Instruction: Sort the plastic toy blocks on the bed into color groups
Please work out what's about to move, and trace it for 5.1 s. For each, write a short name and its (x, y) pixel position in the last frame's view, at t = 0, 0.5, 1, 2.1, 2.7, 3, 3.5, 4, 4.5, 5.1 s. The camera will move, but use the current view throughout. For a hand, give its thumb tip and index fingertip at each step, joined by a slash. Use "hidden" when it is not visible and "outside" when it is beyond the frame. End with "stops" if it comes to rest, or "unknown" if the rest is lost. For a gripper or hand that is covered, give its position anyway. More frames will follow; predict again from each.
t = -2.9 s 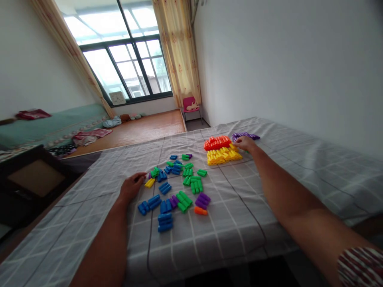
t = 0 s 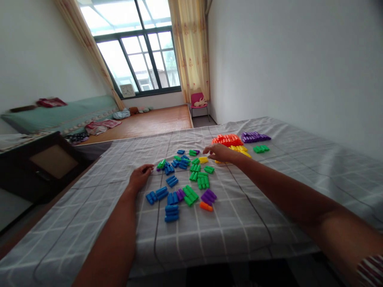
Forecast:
yellow toy block: (203, 160) (202, 161) (229, 146) hidden hidden hidden hidden hidden hidden hidden
purple toy block: (209, 197) (209, 197) (209, 197) (209, 197) (209, 197) (209, 199) (207, 170) (198, 171) (186, 169) (198, 181)
left hand: (151, 169)/(154, 166) (151, 170)/(154, 167) (152, 169)/(154, 166) (150, 170)/(153, 168) (150, 179)/(152, 174) (148, 178)/(149, 175) (148, 178)/(149, 176) (149, 180)/(151, 175) (148, 172)/(152, 171) (148, 171)/(151, 169)
right hand: (210, 158)/(204, 155) (198, 166)/(196, 164) (229, 149)/(225, 147) (198, 166)/(196, 164) (205, 192)/(199, 188) (216, 205)/(203, 198) (204, 177)/(198, 172) (198, 173)/(196, 172) (196, 170)/(196, 170) (181, 169)/(178, 164)

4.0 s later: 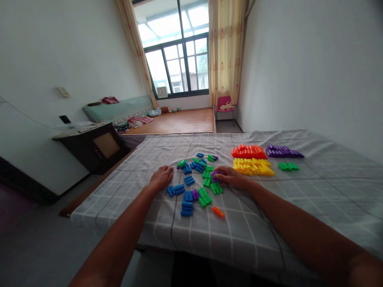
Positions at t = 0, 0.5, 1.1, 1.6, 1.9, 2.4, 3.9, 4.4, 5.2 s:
purple toy block: (215, 175) (214, 175) (208, 176) (203, 177) stops
blue toy block: hidden hidden (197, 163) (281, 178) (302, 188) (301, 191) stops
green toy block: hidden hidden hidden (216, 185) (216, 185) (216, 185) (304, 162) (297, 167) (307, 172)
left hand: (172, 173)/(174, 169) (172, 166)/(175, 166) (172, 165)/(174, 164) (172, 168)/(174, 166) (171, 171)/(173, 168) (171, 170)/(173, 168) (172, 172)/(173, 168) (172, 172)/(173, 168) (173, 175)/(175, 170)
right hand: (215, 176)/(213, 175) (214, 173)/(213, 173) (200, 169)/(197, 164) (279, 180)/(276, 176) (298, 185)/(291, 179) (289, 192)/(288, 180) (308, 160)/(309, 162) (307, 165)/(308, 167) (211, 179)/(210, 172)

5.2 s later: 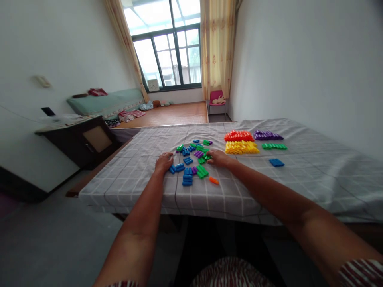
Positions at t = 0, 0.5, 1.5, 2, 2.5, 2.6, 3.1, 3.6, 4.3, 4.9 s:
green toy block: (207, 157) (282, 137) (288, 147) (288, 147) (288, 147) (288, 147) (288, 147) (288, 147) hidden hidden
green toy block: hidden hidden hidden hidden (200, 147) (200, 147) (200, 147) (209, 147) (273, 137) (272, 142)
left hand: (171, 158)/(173, 155) (171, 157)/(172, 154) (172, 158)/(173, 155) (172, 158)/(173, 155) (171, 156)/(174, 155) (173, 152)/(175, 149) (200, 147)/(201, 144) (191, 143)/(192, 144) (179, 148)/(180, 148) (190, 153)/(192, 152)
right hand: (206, 157)/(205, 152) (278, 140)/(279, 135) (255, 140)/(251, 135) (205, 151)/(202, 147) (209, 158)/(205, 155) (210, 157)/(205, 154) (208, 150)/(207, 144) (208, 153)/(206, 143) (271, 140)/(269, 135) (223, 150)/(218, 149)

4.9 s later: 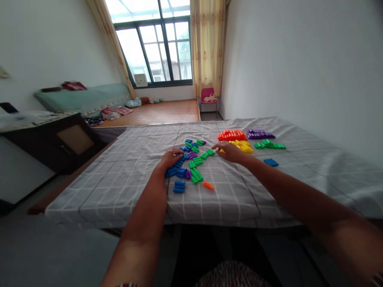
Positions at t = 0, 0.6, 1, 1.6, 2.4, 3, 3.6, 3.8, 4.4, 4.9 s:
green toy block: (198, 161) (199, 162) (208, 158) (270, 149) stops
small green toy block: (193, 165) (193, 165) (193, 165) (193, 165) (193, 165) (212, 168) (281, 140) (277, 141) hidden hidden
right hand: (218, 151)/(213, 150) (202, 166)/(200, 165) (215, 162)/(210, 156) (274, 152)/(269, 149) (233, 150)/(230, 148) (214, 173)/(207, 169) (280, 145)/(276, 139) (277, 145)/(271, 140) (275, 137)/(274, 139) (273, 139)/(275, 141)

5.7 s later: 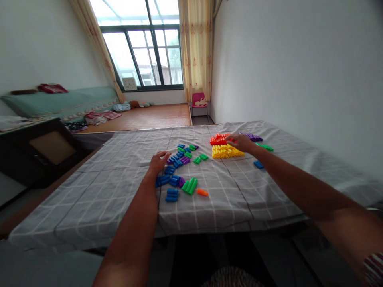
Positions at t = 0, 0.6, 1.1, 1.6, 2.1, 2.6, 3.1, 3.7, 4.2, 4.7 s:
small green toy block: (203, 157) (206, 157) (257, 147) (250, 151) (251, 149) hidden hidden hidden hidden hidden
small green toy block: (192, 147) (192, 147) (192, 147) (192, 147) (192, 147) (192, 149) (202, 154) (221, 144) (253, 149) hidden
left hand: (170, 154)/(171, 155) (149, 152)/(151, 151) (155, 152)/(156, 151) (155, 152)/(155, 152) (156, 152)/(157, 152) (157, 152)/(159, 153) stops
right hand: (228, 143)/(225, 141) (208, 160)/(201, 154) (256, 151)/(253, 146) (251, 155)/(250, 151) (250, 152)/(246, 148) (190, 150)/(190, 146) (206, 150)/(201, 149) (223, 148)/(218, 142) (257, 152)/(249, 148) (195, 163)/(195, 159)

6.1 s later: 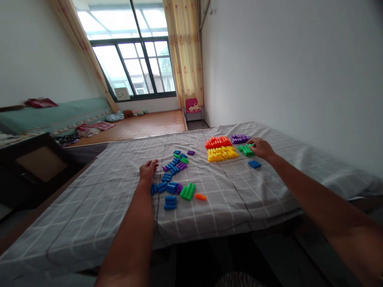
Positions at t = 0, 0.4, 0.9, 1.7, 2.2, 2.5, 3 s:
small green toy block: (184, 160) (184, 160) (184, 160) (251, 143) (259, 147) stops
left hand: (156, 161)/(157, 161) (138, 161)/(142, 159) (139, 160)/(143, 158) (142, 160)/(145, 159) stops
right hand: (249, 147)/(247, 145) (191, 161)/(188, 160) (196, 161)/(201, 163) (250, 144)/(252, 144) (260, 149)/(262, 152) (267, 147)/(262, 143) (257, 145)/(259, 144)

